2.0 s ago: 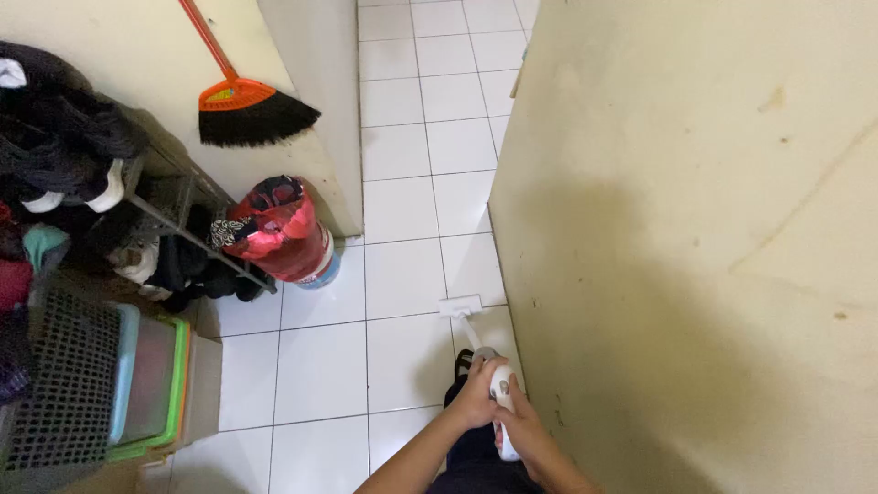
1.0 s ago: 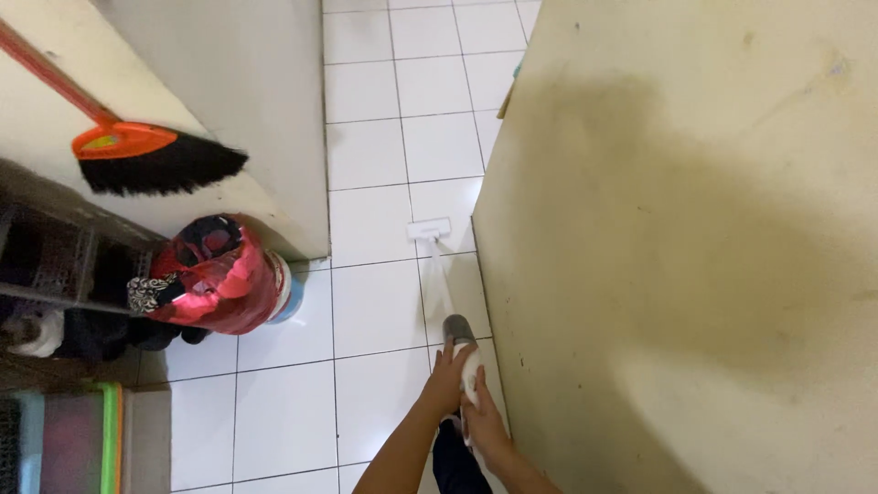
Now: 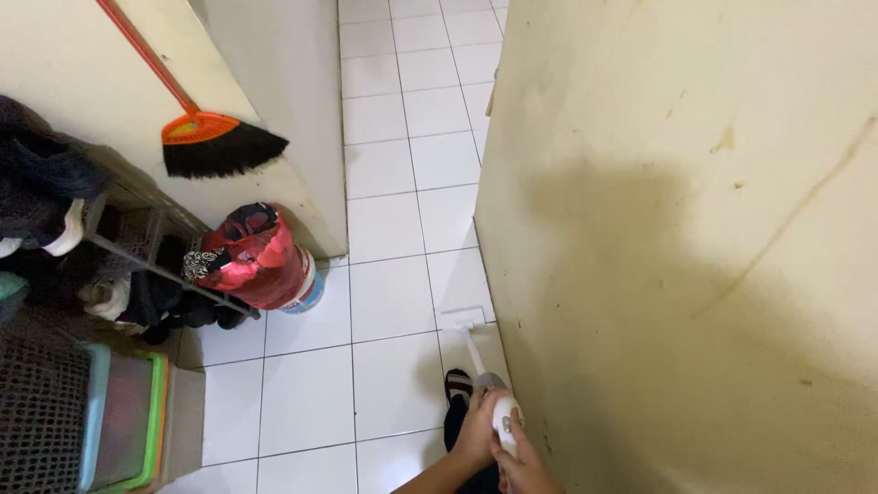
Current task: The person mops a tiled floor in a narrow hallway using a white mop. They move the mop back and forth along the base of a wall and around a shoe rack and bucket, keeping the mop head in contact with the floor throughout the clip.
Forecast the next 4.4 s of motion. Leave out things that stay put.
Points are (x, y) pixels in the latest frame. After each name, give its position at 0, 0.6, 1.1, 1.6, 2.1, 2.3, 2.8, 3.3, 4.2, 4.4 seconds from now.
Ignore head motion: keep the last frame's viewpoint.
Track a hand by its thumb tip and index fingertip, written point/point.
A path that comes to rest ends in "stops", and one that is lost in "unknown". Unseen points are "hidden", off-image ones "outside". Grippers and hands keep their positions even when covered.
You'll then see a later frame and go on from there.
white mop with grey canister: (488, 380) (472, 270) (481, 286) (507, 366) (503, 343) (494, 308) (484, 262) (491, 343) (509, 428) (506, 409)
left hand: (509, 426)/(509, 390) (472, 320)/(490, 286) (495, 344)/(500, 303) (526, 415)/(531, 372) (522, 391)/(525, 355) (510, 358)/(515, 324) (493, 321)/(502, 279) (510, 391)/(514, 352) (524, 484)/(530, 436) (523, 459)/(525, 414)
right hand: (494, 451)/(515, 413) (478, 318)/(490, 294) (492, 337)/(502, 314) (520, 421)/(534, 397) (516, 403)/(524, 377) (506, 365)/(514, 344) (493, 301)/(505, 285) (499, 401)/(512, 372) outside/(525, 461) (519, 483)/(526, 446)

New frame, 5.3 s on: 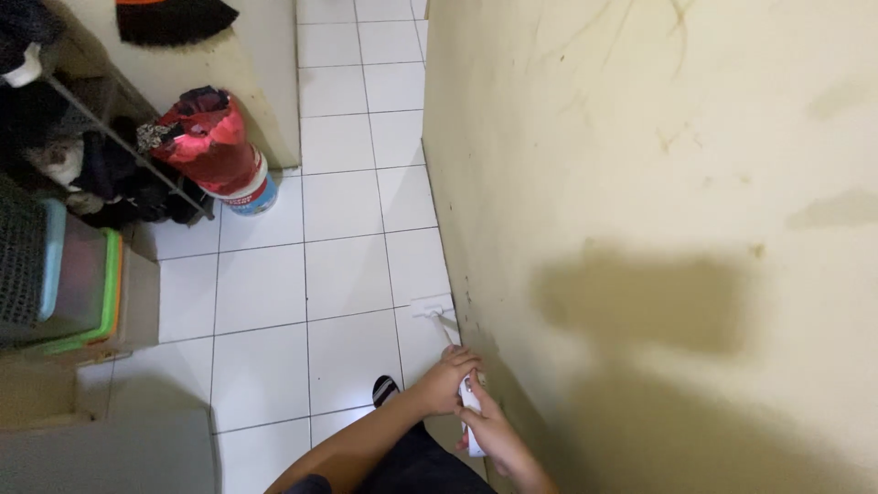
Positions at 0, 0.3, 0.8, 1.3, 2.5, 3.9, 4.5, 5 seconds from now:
white mop with grey canister: (453, 350) (451, 350) (430, 261) (425, 279) (412, 276) (406, 358) (389, 279) (382, 269)
left hand: (465, 399)/(482, 370) (469, 397)/(480, 376) (450, 302)/(458, 279) (439, 324)/(451, 299) (431, 317)/(441, 300) (418, 408)/(438, 381) (402, 330)/(416, 309) (393, 319)/(406, 297)
right hand: (459, 412)/(471, 376) (455, 402)/(467, 377) (433, 305)/(441, 284) (426, 324)/(434, 308) (419, 316)/(426, 302) (412, 410)/(439, 381) (391, 323)/(412, 310) (378, 306)/(403, 294)

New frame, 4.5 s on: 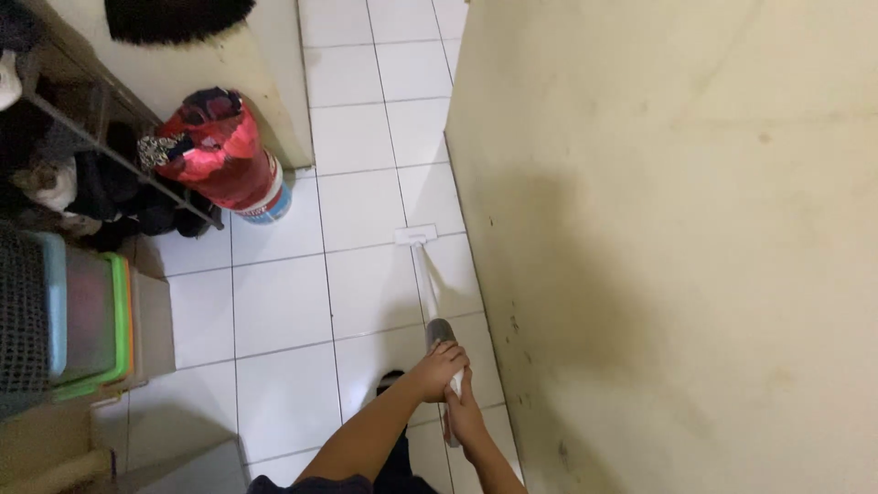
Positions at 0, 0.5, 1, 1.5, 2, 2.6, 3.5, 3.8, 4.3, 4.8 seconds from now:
white mop with grey canister: (439, 331) (431, 322) (445, 424) (439, 442) (402, 347) (400, 344) (386, 426) (373, 364) (367, 329) (369, 444)
left hand: (456, 386)/(469, 362) (445, 374)/(458, 349) (468, 477)/(480, 442) outside/(475, 472) (416, 394)/(433, 372) (417, 396)/(432, 370) (406, 485)/(423, 456) (394, 422)/(408, 394) (384, 384)/(400, 361) outside/(406, 479)
right hand: (449, 388)/(466, 366) (438, 374)/(459, 352) outside/(482, 442) outside/(474, 462) (410, 405)/(431, 379) (413, 394)/(429, 372) outside/(422, 454) (377, 428)/(403, 396) (366, 384)/(392, 361) outside/(406, 480)

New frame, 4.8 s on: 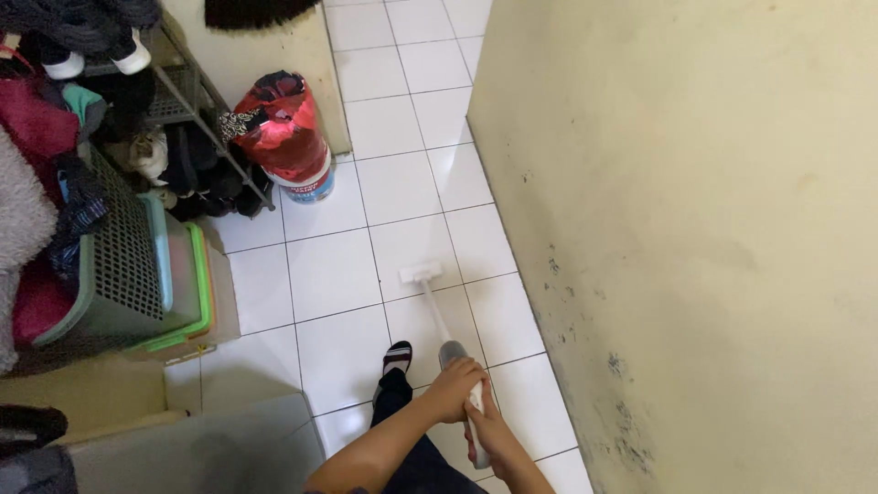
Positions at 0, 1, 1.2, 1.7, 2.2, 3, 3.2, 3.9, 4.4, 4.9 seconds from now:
white mop with grey canister: (451, 353) (415, 272) (411, 263) (421, 328) (412, 354) (386, 271) (383, 285) (371, 339) (365, 260) (365, 278)
left hand: (472, 408)/(486, 383) (428, 321)/(443, 297) (426, 312)/(438, 288) (439, 387)/(457, 358) (439, 408)/(450, 382) (405, 323)/(410, 288) (400, 331)/(408, 297) (397, 381)/(402, 352) (388, 300)/(393, 277) (389, 326)/(394, 296)
right hand: (469, 401)/(488, 379) (424, 306)/(442, 291) (419, 297)/(435, 286) (433, 369)/(457, 354) (426, 400)/(452, 376) (389, 312)/(413, 297) (387, 323)/(410, 308) (381, 386)/(412, 357) (370, 298)/(394, 285) (369, 317)/(395, 300)

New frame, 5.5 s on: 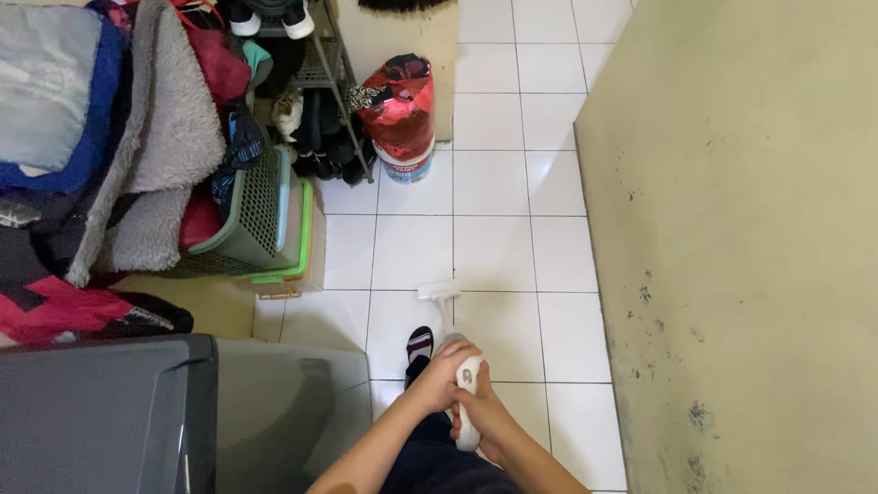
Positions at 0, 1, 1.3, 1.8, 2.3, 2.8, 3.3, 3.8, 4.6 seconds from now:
white mop with grey canister: (454, 342) (443, 247) (441, 289) (432, 338) (417, 267) (413, 235) (437, 327) (423, 326) (374, 231)
left hand: (465, 382)/(480, 353) (454, 292)/(466, 267) (456, 338)/(467, 307) (452, 383)/(460, 349) (439, 315)/(440, 288) (438, 279)/(440, 250) (467, 370)/(468, 337) (454, 361)/(457, 329) (400, 269)/(404, 242)
right hand: (453, 390)/(487, 357) (444, 279)/(467, 270) (446, 329)/(473, 313) (442, 381)/(467, 350) (427, 309)/(448, 289) (424, 266)/(444, 249) (455, 374)/(476, 339) (444, 361)/(461, 328) (386, 262)/(405, 244)

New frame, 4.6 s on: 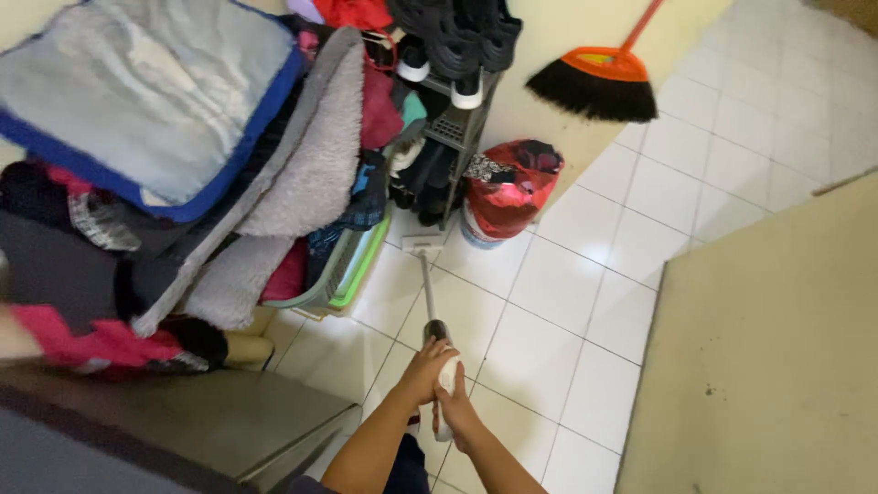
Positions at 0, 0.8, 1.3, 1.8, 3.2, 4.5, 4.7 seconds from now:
white mop with grey canister: (435, 331) outside (402, 388) (425, 335) (427, 317) (439, 375) (443, 348)
left hand: (444, 379)/(459, 350) outside (423, 439)/(435, 407) (442, 385)/(454, 357) (439, 368)/(453, 343) (449, 425)/(462, 405) (440, 401)/(463, 378)
right hand: (439, 381)/(462, 361) outside (417, 442)/(436, 419) (438, 383)/(452, 367) (435, 368)/(452, 349) (440, 442)/(461, 417) (444, 404)/(462, 384)

